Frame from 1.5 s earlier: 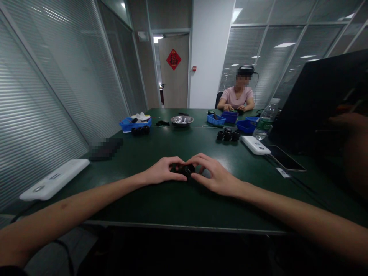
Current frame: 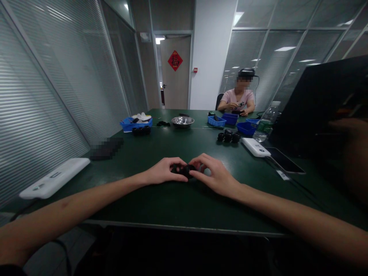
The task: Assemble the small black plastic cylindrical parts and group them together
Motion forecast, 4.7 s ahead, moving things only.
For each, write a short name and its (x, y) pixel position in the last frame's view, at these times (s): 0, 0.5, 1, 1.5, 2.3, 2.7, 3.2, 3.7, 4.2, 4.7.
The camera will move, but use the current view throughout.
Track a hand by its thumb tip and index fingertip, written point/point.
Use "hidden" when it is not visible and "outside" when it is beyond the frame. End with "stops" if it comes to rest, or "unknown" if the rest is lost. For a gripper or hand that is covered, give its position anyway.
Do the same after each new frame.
right hand: (192, 174)/(189, 167) (190, 174)/(188, 167) (190, 175)/(187, 167) (194, 176)/(185, 167) (191, 174)/(186, 161) (190, 174)/(187, 159) (191, 173)/(186, 160) (191, 174)/(184, 160) (191, 174)/(186, 165) (191, 174)/(185, 168)

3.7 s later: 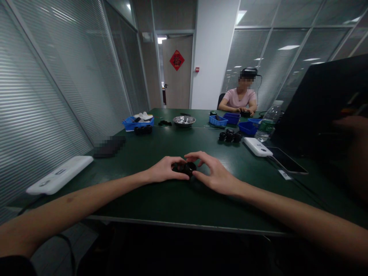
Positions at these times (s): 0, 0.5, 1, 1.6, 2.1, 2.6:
right hand: (192, 173)/(186, 158) (192, 172)/(187, 163) (192, 172)/(187, 166) stops

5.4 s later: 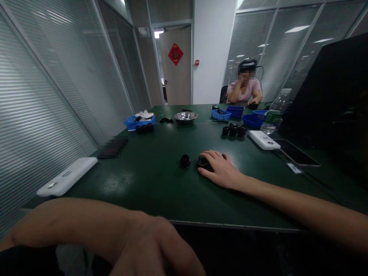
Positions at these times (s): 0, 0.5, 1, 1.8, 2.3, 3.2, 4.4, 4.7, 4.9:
black plastic cylindrical body: (185, 161) (184, 161) (183, 159) (184, 164) (182, 165) (242, 134) stops
black plastic round cap: (202, 162) (202, 162) (202, 162) (195, 163) (191, 167) (245, 133) (242, 133) stops
black plastic cylindrical part: (151, 128) (151, 128) (151, 128) (151, 128) (151, 128) (151, 128) (151, 126) (180, 143) (191, 162)
right hand: (199, 169)/(199, 157) (201, 168)/(203, 160) (202, 168)/(201, 159) (198, 168)/(188, 157) (194, 174)/(181, 161) (241, 138)/(243, 130) (209, 155)/(203, 153) (205, 157)/(199, 151) (194, 165)/(194, 156)

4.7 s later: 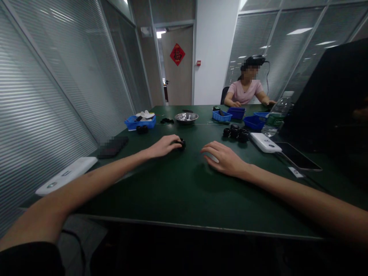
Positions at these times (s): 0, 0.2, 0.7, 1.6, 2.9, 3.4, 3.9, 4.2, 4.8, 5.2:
black plastic cylindrical part: (181, 144) (192, 166) (194, 169) stops
left hand: (180, 145)/(181, 144) (200, 175)/(199, 168) (201, 179)/(201, 167) (201, 178)/(202, 168) (201, 179)/(202, 170) (201, 180)/(202, 169) (201, 179)/(202, 167) (201, 176)/(202, 167) stops
right hand: (206, 159)/(200, 153) (195, 168)/(195, 158) (198, 172)/(192, 167) (202, 171)/(198, 162) (204, 172)/(201, 164) (206, 174)/(203, 167) (204, 173)/(203, 167) (204, 171)/(202, 162) (205, 172)/(202, 164) (205, 169)/(202, 164)

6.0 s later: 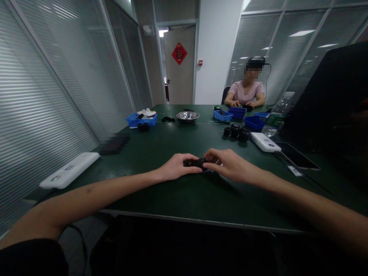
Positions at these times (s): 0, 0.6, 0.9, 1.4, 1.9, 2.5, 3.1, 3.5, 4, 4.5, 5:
left hand: (201, 170)/(202, 163) (201, 168)/(201, 162) (201, 168)/(201, 161) (201, 168)/(200, 160) (200, 167)/(200, 160) (199, 165)/(200, 157) (199, 163)/(201, 154) stops

